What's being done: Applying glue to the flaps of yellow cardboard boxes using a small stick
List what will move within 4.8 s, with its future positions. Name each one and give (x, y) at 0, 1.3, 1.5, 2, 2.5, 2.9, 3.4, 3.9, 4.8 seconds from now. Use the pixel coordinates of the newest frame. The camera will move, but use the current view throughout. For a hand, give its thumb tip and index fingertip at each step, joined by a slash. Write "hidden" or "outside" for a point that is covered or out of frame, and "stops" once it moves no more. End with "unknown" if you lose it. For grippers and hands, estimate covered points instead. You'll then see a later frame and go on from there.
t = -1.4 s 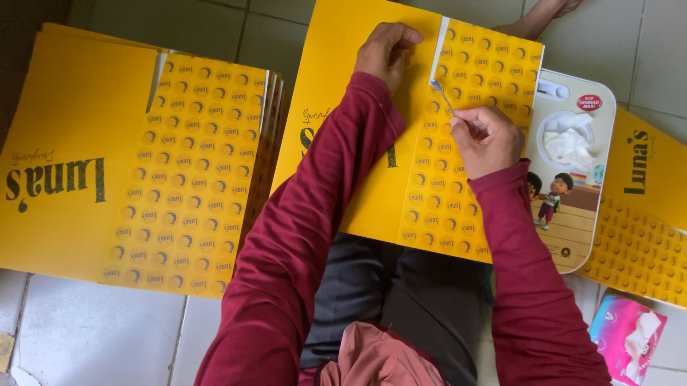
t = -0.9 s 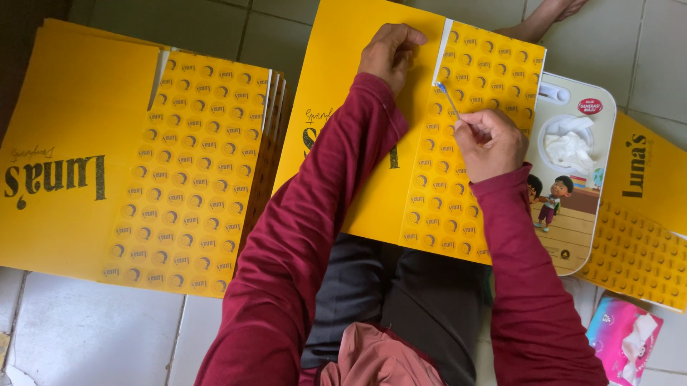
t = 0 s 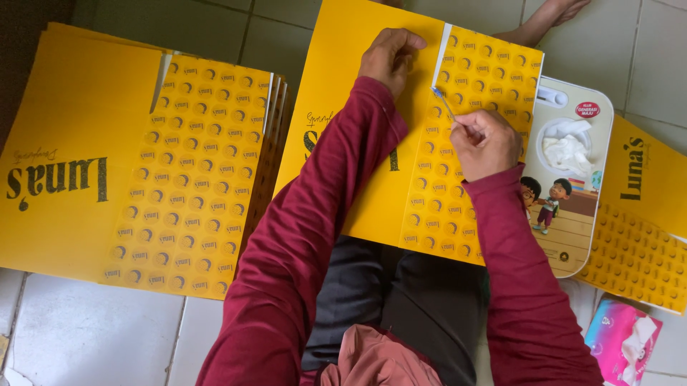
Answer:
yellow Luna's cardboard box: (408, 131) (412, 132) (412, 131) (408, 126) (406, 134) (395, 125) (434, 144) (420, 142) (122, 178)
small blue-tipped glue stick: (447, 105) (440, 88) (427, 102) (426, 103) (674, 257) (625, 283) (585, 305) (556, 320) (556, 320)
left hand: (398, 65)/(421, 48) (395, 44)/(399, 23) (398, 41)/(403, 22) (395, 39)/(399, 21) (443, 90)/(439, 86) (398, 106)/(412, 89) (419, 279)/(421, 223) (402, 251)/(416, 223) (35, 273)/(30, 243)
right hand: (460, 128)/(455, 125) (455, 107)/(436, 88) (450, 110)/(433, 90) (449, 111)/(431, 90) (661, 269)/(656, 261) (567, 332)/(578, 323) (565, 296)/(565, 289) (456, 258)/(459, 239) (231, 283)/(251, 226)

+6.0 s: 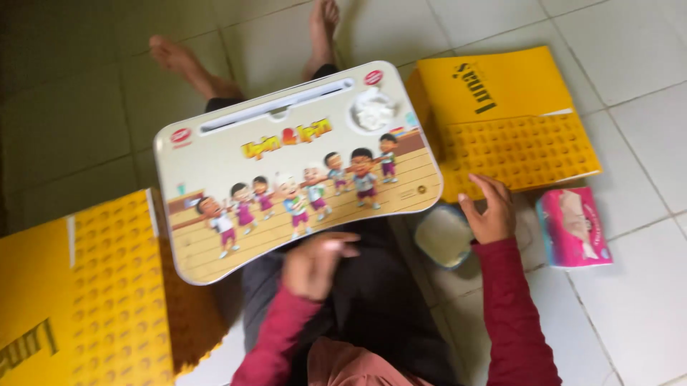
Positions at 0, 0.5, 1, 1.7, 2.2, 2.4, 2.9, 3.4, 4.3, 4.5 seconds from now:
yellow Luna's cardboard box: (505, 120) (508, 121) (389, 83) (262, 172) (246, 174) (269, 169) (279, 163) stops
small blue-tipped glue stick: (494, 244) (494, 244) (494, 244) (494, 244) (494, 244) (494, 244) (494, 244) (514, 230) (437, 223) (441, 220)
left hand: (336, 243)/(356, 240) (484, 208)/(468, 179) (353, 173)/(350, 158) (267, 279)/(287, 264) (214, 254)/(230, 239) (260, 248)/(273, 247) (267, 242)/(276, 237) (262, 242)/(275, 238) (264, 247)/(271, 238) (266, 248)/(271, 237)
right hand: (463, 193)/(471, 172) (479, 180)/(482, 161) (474, 234)/(450, 221) (352, 217)/(349, 210) (335, 239)/(326, 234) (417, 223)/(415, 220) (499, 259)/(504, 255) (533, 227)/(529, 227) (440, 218)/(438, 215) (450, 213)/(448, 213)

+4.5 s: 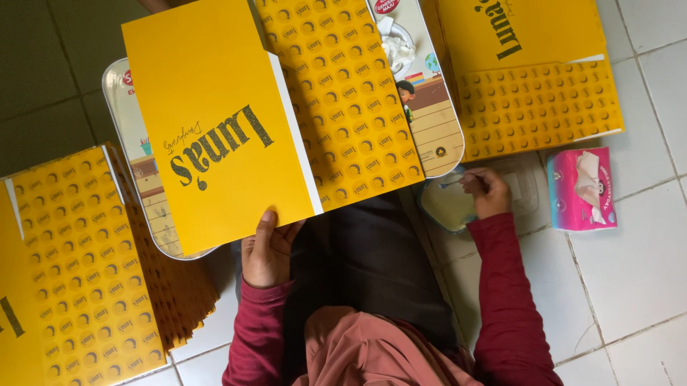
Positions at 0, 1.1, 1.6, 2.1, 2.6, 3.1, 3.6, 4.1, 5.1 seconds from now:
yellow Luna's cardboard box: (276, 113) (273, 112) (261, 111) stops
small blue-tipped glue stick: (456, 182) (293, 57) (274, 19) (280, 56) (270, 24) (281, 67) (269, 24) (288, 100) (283, 76)
left hand: (267, 214)/(273, 202) (281, 208)/(277, 190) (295, 201)/(291, 232) (294, 201)/(289, 231) (294, 203)/(290, 232) (292, 202)/(288, 232) (293, 202)/(288, 237) (293, 202)/(297, 191) (291, 202)/(299, 200)
right hand: (468, 175)/(466, 175) (291, 25)/(284, 25) (266, 9)/outside (268, 39)/(250, 24) (264, 10)/(251, 3) (274, 50)/(260, 46) (264, 9)/(251, 3) (284, 89)/(283, 92) (277, 67)/(277, 65)

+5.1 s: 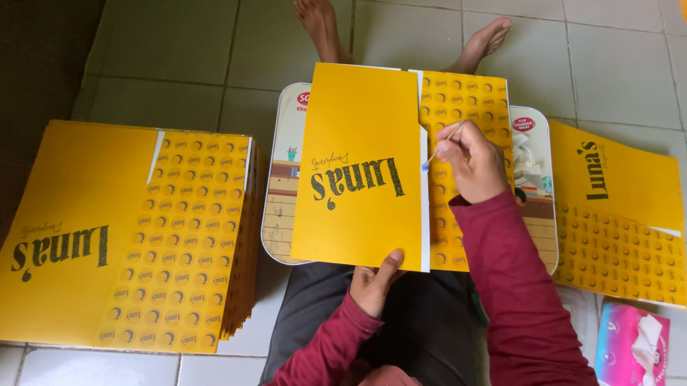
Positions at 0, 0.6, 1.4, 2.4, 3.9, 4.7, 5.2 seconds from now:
small blue-tipped glue stick: (440, 149) (442, 196) (445, 205) (442, 206) (439, 136) (440, 205) (557, 313)
left hand: (399, 251)/(403, 252) (397, 253)/(396, 234) (397, 253)/(398, 236) (399, 254)/(398, 235) (393, 259)/(394, 249) (396, 246)/(396, 235) (393, 246)/(393, 245)
right hand: (444, 141)/(442, 140) (444, 187)/(444, 184) (453, 195)/(453, 191) (446, 201)/(443, 199) (448, 120)/(445, 123) (451, 194)/(444, 194) (600, 317)/(610, 322)

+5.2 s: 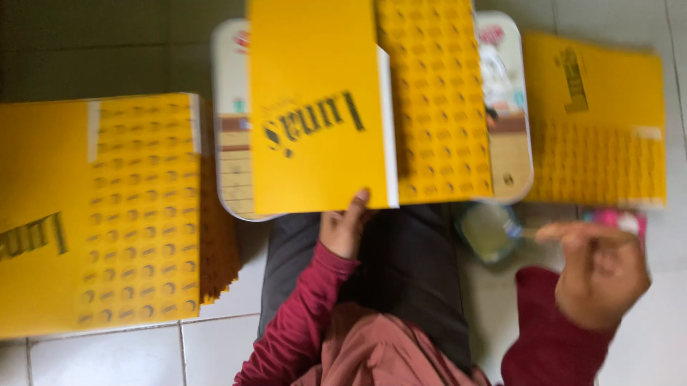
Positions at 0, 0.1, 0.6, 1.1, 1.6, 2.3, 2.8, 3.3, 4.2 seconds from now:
small blue-tipped glue stick: (534, 233) (562, 229) (500, 222) (499, 217) (493, 226) (491, 235) (514, 214) (436, 186) (427, 174)
left hand: (364, 192)/(365, 191) (361, 192)/(353, 174) (363, 192)/(355, 180) (364, 192)/(356, 177) (369, 188)/(361, 175) (368, 190)/(360, 176) (365, 194)/(358, 176) (369, 191)/(366, 175) (369, 189)/(370, 175)
right hand: (575, 230)/(585, 232) (592, 228)/(599, 231) (505, 220)/(505, 220) (503, 216)/(505, 214) (497, 224)/(496, 222) (492, 235)/(490, 232) (548, 210)/(549, 204) (448, 181)/(448, 174) (451, 168)/(446, 161)

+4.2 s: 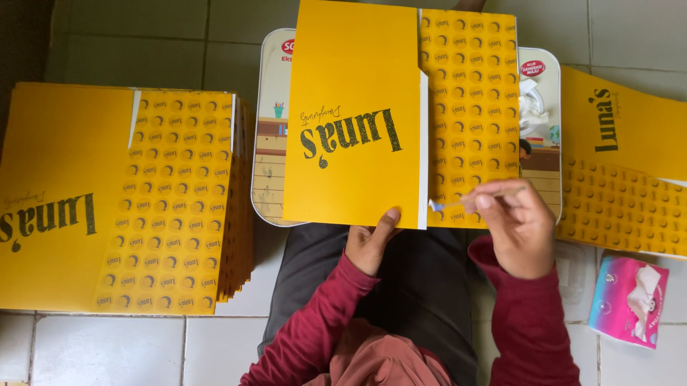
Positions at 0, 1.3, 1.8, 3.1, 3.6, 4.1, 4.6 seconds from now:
small blue-tipped glue stick: (456, 203) (437, 177) (434, 190) (437, 174) (437, 218) (485, 253) (445, 250)
left hand: (395, 209)/(397, 195) (396, 210)/(399, 200) (399, 211)/(401, 200) (394, 208)/(396, 196) (392, 210)/(391, 193) (403, 232)/(406, 209) (400, 215)/(385, 231)
right hand: (481, 200)/(477, 192) (450, 169)/(442, 164) (445, 182)/(434, 178) (449, 166)/(441, 163) (450, 210)/(436, 207) (522, 258)/(528, 256) (462, 272)/(455, 282)

